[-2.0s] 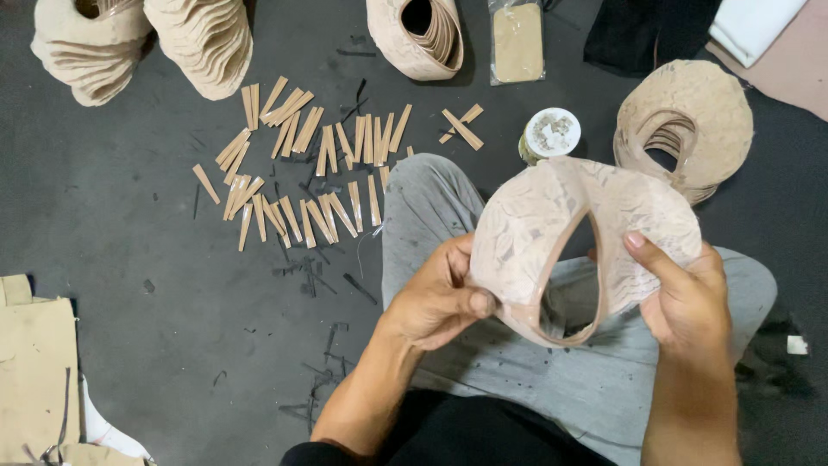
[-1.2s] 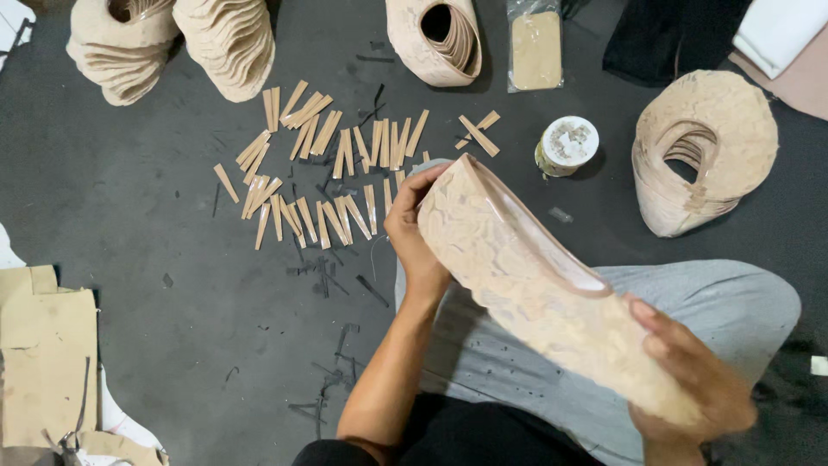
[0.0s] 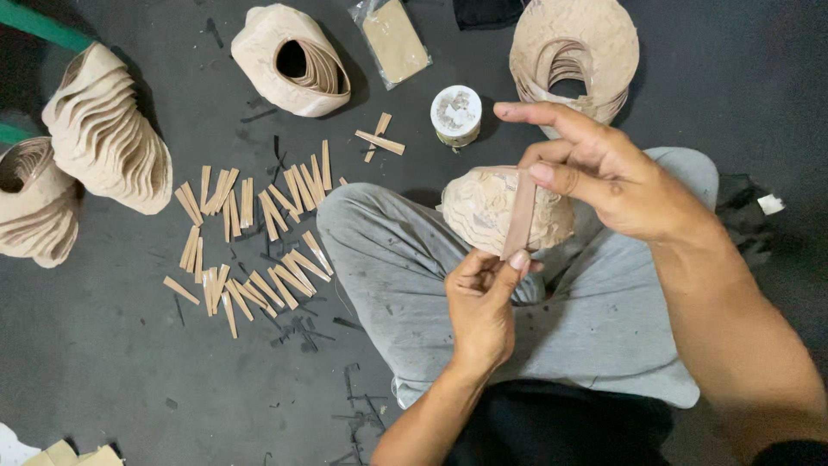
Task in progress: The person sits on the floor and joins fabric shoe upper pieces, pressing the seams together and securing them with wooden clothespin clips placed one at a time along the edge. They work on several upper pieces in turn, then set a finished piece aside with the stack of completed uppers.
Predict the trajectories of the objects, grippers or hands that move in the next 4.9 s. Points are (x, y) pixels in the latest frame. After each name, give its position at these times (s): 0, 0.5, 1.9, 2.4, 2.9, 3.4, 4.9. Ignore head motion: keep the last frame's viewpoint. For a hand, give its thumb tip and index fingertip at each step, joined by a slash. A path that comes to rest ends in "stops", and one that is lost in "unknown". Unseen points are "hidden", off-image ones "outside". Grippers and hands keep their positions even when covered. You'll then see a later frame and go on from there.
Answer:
beige lace shoe upper: (505, 210) (485, 214) (460, 223) (468, 227) (471, 226) (468, 229) (462, 232)
left hand: (521, 258)/(521, 250) (487, 268)/(507, 268) (480, 270)/(483, 255) (481, 277)/(491, 268) (492, 302)/(484, 273) (477, 278)/(481, 267) (429, 277)/(438, 246)
right hand: (533, 175)/(502, 112) (502, 190)/(477, 121) (479, 236)/(454, 139) (486, 223)/(459, 140) (511, 224)/(478, 137) (502, 227)/(469, 144) (529, 206)/(546, 165)

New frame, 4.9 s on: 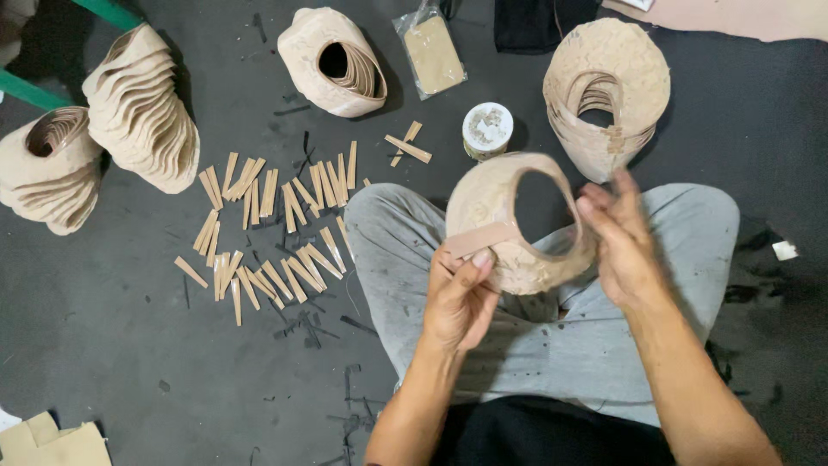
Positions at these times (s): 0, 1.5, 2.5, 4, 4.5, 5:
beige lace shoe upper: (515, 223) (576, 396) (592, 59) (595, 87) stops
beige lace shoe upper: (331, 61) (331, 61) (331, 61) (366, 197) (384, 326) (293, 241)
left hand: (487, 257)/(496, 228) (605, 371)/(629, 366) (421, 168)/(418, 148) (228, 296)/(243, 250) (173, 317)/(239, 255) (118, 330)/(167, 300)
right hand: (584, 205)/(601, 168) (624, 434)/(578, 292) (558, 160)/(573, 128) (386, 145)/(378, 127) (375, 143)/(368, 127) (387, 143)/(391, 131)

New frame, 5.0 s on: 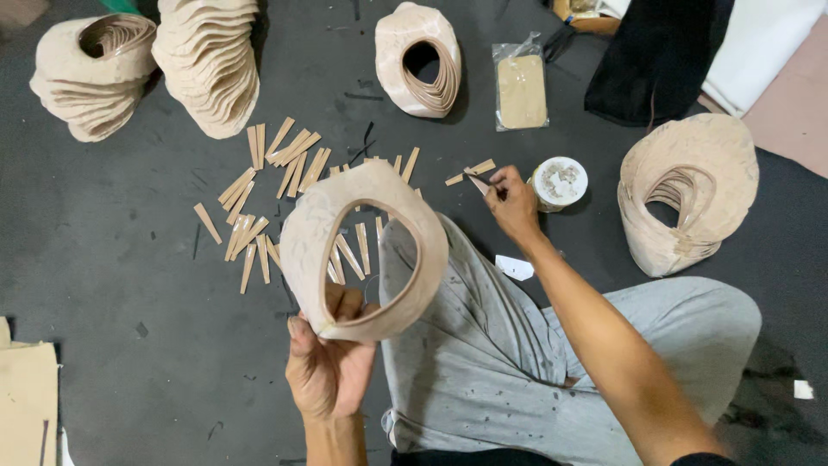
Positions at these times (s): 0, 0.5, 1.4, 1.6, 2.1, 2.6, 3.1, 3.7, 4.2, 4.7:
beige lace shoe upper: (365, 246) (430, 211) (543, 256) (537, 274) (525, 302) (545, 310) (545, 319) (546, 321) (543, 320) (512, 308)
tapered tan strip: (483, 186) (513, 253) (563, 289) (605, 309) (598, 310) (626, 358) (619, 357) (617, 358) (616, 358) (606, 328)
left hand: (289, 330)/(321, 306) (479, 283)/(469, 246) (592, 314)/(589, 307) (574, 334)/(559, 283) (564, 350)/(561, 321) (567, 384)/(567, 343) (568, 385)/(568, 345) (570, 390)/(569, 348) (575, 390)/(572, 346) (558, 363)/(545, 330)
right hand: (487, 184)/(495, 175) (533, 272)/(530, 260) (600, 343)/(616, 325) (647, 343)/(654, 330) (642, 352)/(637, 314) (638, 396)/(640, 368) (623, 396)/(627, 356) (619, 397)/(621, 358) (615, 393)/(620, 355) (675, 368)/(744, 294)

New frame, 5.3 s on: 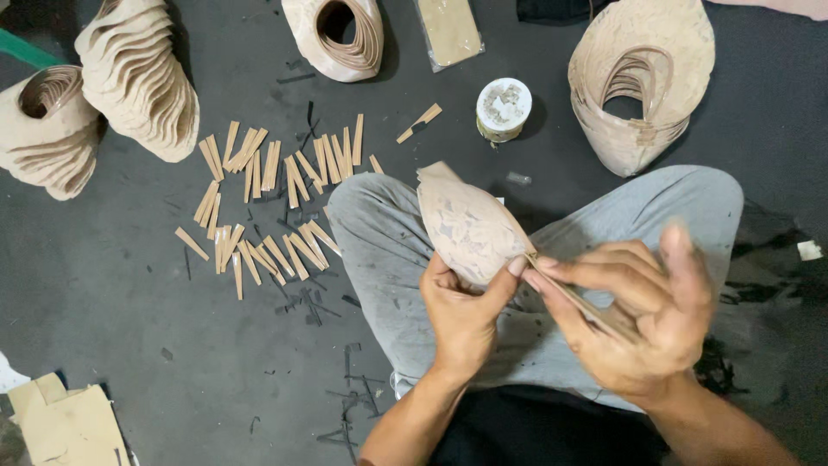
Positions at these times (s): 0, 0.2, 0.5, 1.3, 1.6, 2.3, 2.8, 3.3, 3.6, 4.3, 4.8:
beige lace shoe upper: (470, 229) (471, 226) (462, 239) (464, 231) (474, 227) (466, 213) (463, 217) (457, 208) (501, 193) (604, 142) (589, 148)
tapered tan strip: (585, 306) (589, 316) (596, 236) (571, 212) (548, 208) (555, 179) (516, 211) (524, 180) (532, 180) (461, 280) (474, 266)
left hand: (515, 262)/(496, 240) (515, 269)/(495, 245) (510, 271)/(490, 246) (509, 265)/(490, 236) (509, 267)/(494, 226) (507, 243)/(495, 220) (508, 248)/(496, 227) (489, 238)/(473, 216) (480, 238)/(477, 208) (455, 238)/(474, 210) (452, 240)/(466, 219)
right hand: (539, 277)/(686, 226) (548, 288)/(705, 242) (566, 243)/(687, 138) (537, 234)/(597, 120) (529, 233)/(556, 127) (546, 231)/(601, 140) (536, 240)/(582, 139) (572, 186)/(626, 123) (582, 176)/(563, 167) (643, 238)/(658, 195) (599, 243)/(623, 189)

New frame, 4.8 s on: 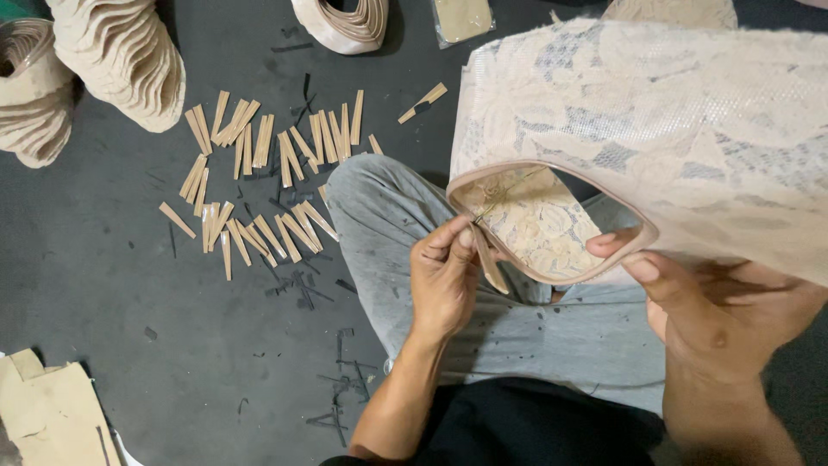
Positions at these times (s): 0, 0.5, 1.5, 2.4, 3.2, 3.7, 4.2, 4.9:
beige lace shoe upper: (627, 142) (612, 194) (525, 394) (532, 395) (528, 403) (521, 410) (524, 404) (536, 405)
tapered tan strip: (489, 259) (510, 212) (514, 317) (518, 296) (516, 307) (517, 310) (518, 295) (505, 325)
left hand: (468, 231)/(483, 210) (478, 223)/(495, 217) (471, 322)/(482, 324) (476, 319)/(485, 327) (480, 320)/(486, 310) (486, 317)/(492, 312) (490, 317)/(498, 307) (486, 310)/(493, 307)
right hand: (637, 245)/(670, 190) (612, 259)/(614, 221) (544, 335)/(548, 242) (542, 317)/(543, 240) (527, 321)/(538, 261) (533, 294)/(536, 220) (538, 283)/(545, 218) (522, 363)/(520, 305)

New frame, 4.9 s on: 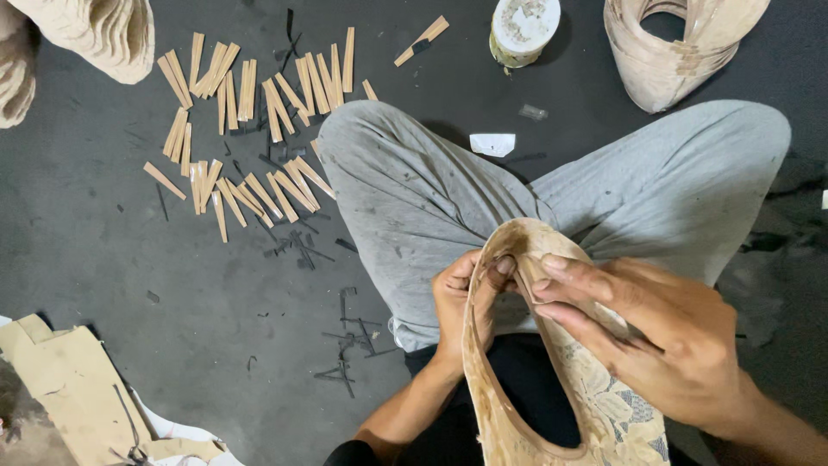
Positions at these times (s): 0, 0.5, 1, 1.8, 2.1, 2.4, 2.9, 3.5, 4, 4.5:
beige lace shoe upper: (563, 356) (564, 349) (526, 348) (542, 356) (508, 337) (532, 330) (568, 349) (579, 363) (571, 356) (542, 349)
tapered tan strip: (530, 278) (531, 249) (534, 252) (540, 252) (517, 234) (504, 211) (498, 233) (497, 251) (501, 243) (502, 236)
left hand: (506, 263)/(513, 260) (506, 261)/(514, 261) (517, 261)/(526, 247) (504, 272)/(508, 245) (488, 243)/(498, 236) (487, 241)/(496, 226) (480, 252)/(497, 236) (471, 260)/(497, 254) (487, 256)/(504, 250) (488, 254)/(495, 247)
right hand: (552, 316)/(555, 257) (562, 265)/(578, 203) (565, 277)/(577, 213) (556, 276)/(571, 204) (533, 256)/(534, 169) (521, 218)/(512, 128) (498, 234)/(482, 162) (504, 260)/(484, 184) (502, 237)/(473, 164) (525, 246)/(487, 167)

